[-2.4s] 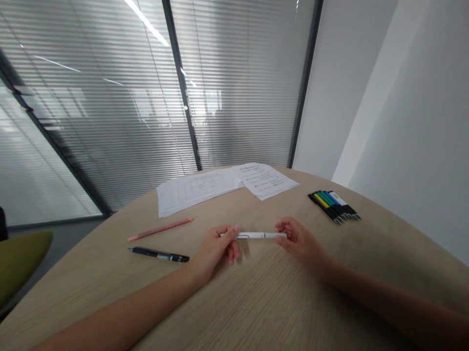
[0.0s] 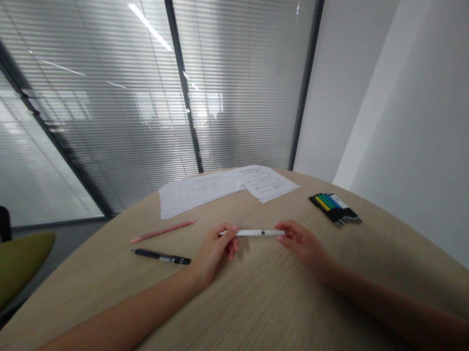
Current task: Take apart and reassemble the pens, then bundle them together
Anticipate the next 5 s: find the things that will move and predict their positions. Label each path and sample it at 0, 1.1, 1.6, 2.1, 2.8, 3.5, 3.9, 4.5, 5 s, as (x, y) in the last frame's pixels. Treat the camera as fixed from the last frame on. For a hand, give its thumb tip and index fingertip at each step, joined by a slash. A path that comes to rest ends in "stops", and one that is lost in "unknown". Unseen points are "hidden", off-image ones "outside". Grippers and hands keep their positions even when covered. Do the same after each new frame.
white pen barrel: (244, 232) (241, 230) (238, 226) (238, 227) (242, 234) (243, 232) (240, 228) (250, 245) (251, 240)
white pen tip section: (275, 232) (278, 229) (289, 221) (290, 217) (286, 224) (284, 227) (284, 227) hidden hidden
pen ink refill: hidden (263, 229) (260, 223) (260, 224) (264, 233) (269, 232) (281, 210) (268, 234) (269, 231)
left hand: (240, 227)/(237, 239) (234, 224)/(232, 236) (229, 221)/(229, 234) (229, 221)/(229, 233) (235, 226)/(232, 237) (234, 225)/(232, 237) (234, 224)/(234, 231) (243, 251)/(248, 247) (240, 242)/(242, 231)
right hand: (278, 236)/(275, 230) (283, 230)/(279, 227) (296, 223)/(291, 221) (295, 220)/(292, 216) (293, 225)/(287, 223) (283, 236)/(276, 237) (292, 219)/(289, 222) (282, 237)/(280, 240) (283, 233)/(281, 234)

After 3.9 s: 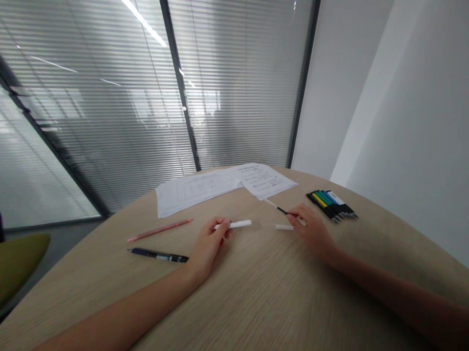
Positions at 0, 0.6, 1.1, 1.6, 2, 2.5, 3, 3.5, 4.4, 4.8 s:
white pen barrel: (236, 224) (247, 242) (248, 237) stops
white pen tip section: (284, 227) hidden hidden hidden (284, 226) (284, 226) (281, 232) (281, 237) (277, 244) (291, 231)
pen ink refill: (278, 208) (266, 232) (267, 228) (265, 238) (250, 225) (250, 227) (252, 230) (263, 238) (264, 244) (276, 223)
left hand: (231, 222)/(232, 229) (240, 248)/(246, 245) (238, 240)/(240, 228) (250, 249)/(256, 244) (235, 230)/(240, 231) (235, 229)/(238, 230) (236, 231)/(241, 232) (247, 243)/(253, 242) (252, 255)/(256, 238) (239, 245)/(245, 235)
right hand: (289, 216)/(286, 219) (280, 234)/(278, 236) (281, 230)/(278, 231) (279, 237)/(274, 236) (283, 229)/(277, 224) (284, 229)/(279, 226) (282, 234)/(276, 232) (280, 243)/(274, 236) (276, 248)/(269, 244) (284, 229)/(278, 223)

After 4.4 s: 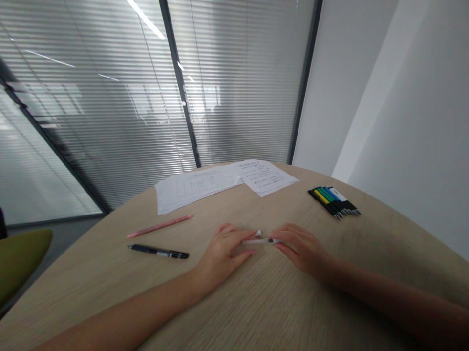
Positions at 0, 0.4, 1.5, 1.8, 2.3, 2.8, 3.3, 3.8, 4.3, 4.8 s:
white pen barrel: (258, 233) (249, 233) (242, 232) (242, 231) (247, 240) (254, 248) (247, 238) (248, 239) stops
white pen tip section: (278, 241) (292, 228) (284, 227) (284, 230) (281, 231) (277, 232) (273, 233) (271, 238) stops
pen ink refill: (265, 241) (277, 220) (271, 225) (272, 227) (266, 238) (267, 246) hidden hidden hidden hidden
left hand: (252, 251)/(257, 234) (240, 241)/(246, 232) (240, 237)/(243, 237) (241, 235)/(243, 234) (245, 245)/(247, 243) (251, 251)/(252, 251) (246, 241)/(249, 240) stops
right hand: (277, 245)/(270, 241) (285, 225)/(279, 220) (284, 227)/(273, 225) (283, 228)/(272, 228) (277, 244)/(266, 237) (277, 255)/(266, 248) (275, 241)/(275, 233) (277, 238)/(273, 235) (277, 238)/(275, 238) (276, 241)/(275, 241)

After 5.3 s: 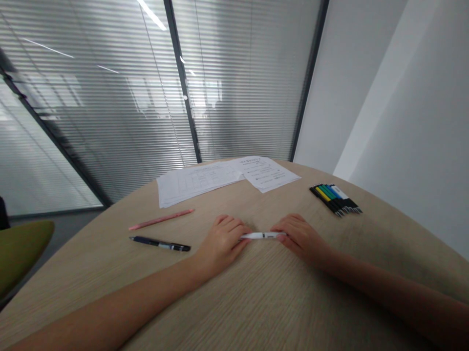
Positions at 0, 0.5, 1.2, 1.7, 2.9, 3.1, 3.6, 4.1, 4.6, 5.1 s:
right hand: (278, 237)/(273, 234) (278, 236)/(276, 239) (277, 241)/(272, 233) (276, 241)/(271, 235) (277, 241)/(273, 239) (276, 241)/(273, 235) (277, 238)/(277, 240) (277, 238)/(280, 246) (278, 240)/(273, 240) (277, 238)/(268, 235)

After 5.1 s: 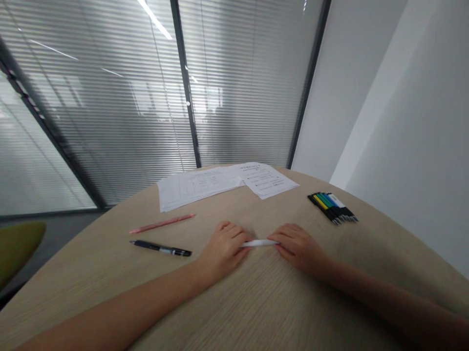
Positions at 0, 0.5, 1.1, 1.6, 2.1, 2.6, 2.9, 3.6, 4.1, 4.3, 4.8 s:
white pen barrel: (253, 243) (258, 235) (345, 200) (344, 201) stops
white pen tip section: (271, 242) (276, 232) (359, 210) (357, 212) (358, 213) hidden hidden hidden hidden hidden hidden
pink pen: (163, 223) (163, 223) (163, 223) (163, 223) (163, 223) (163, 223) (163, 223) (163, 223) (173, 217) (180, 208) (224, 203)
left hand: (248, 246)/(251, 245) (244, 243)/(252, 239) (242, 243)/(251, 238) (243, 244)/(251, 242) (244, 244)/(250, 242) (245, 246)/(251, 244) (246, 246)/(252, 245) (216, 219)/(218, 221) (185, 214)/(170, 218) (180, 210)/(175, 214) (224, 205)/(224, 205)
right hand: (277, 244)/(268, 242) (286, 233)/(276, 230) (364, 216)/(363, 215) (363, 215)/(361, 212) (363, 218)/(356, 209) (358, 213)/(352, 211) (360, 212)/(355, 208) (274, 252)/(267, 236) (271, 251)/(264, 240) (271, 251)/(264, 240) (272, 250)/(263, 235)

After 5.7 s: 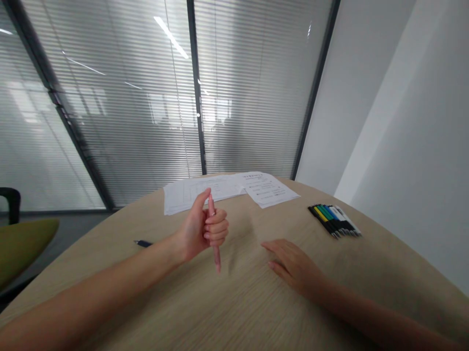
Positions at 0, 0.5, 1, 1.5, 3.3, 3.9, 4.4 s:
pink pen: (215, 232) (212, 232) (216, 241) (216, 242) (263, 243) (264, 246) (263, 242)
left hand: (212, 192)/(205, 222) (210, 192)/(200, 216) (215, 198)/(202, 224) (215, 196)/(204, 225) (247, 249)/(245, 253) (245, 246)/(247, 253) (243, 239)/(244, 235)
right hand: (271, 263)/(261, 248) (272, 264)/(262, 251) (271, 263)/(262, 252) (271, 263)/(262, 252) (293, 235)/(295, 253) (294, 240)/(298, 258) (294, 240)/(296, 258)

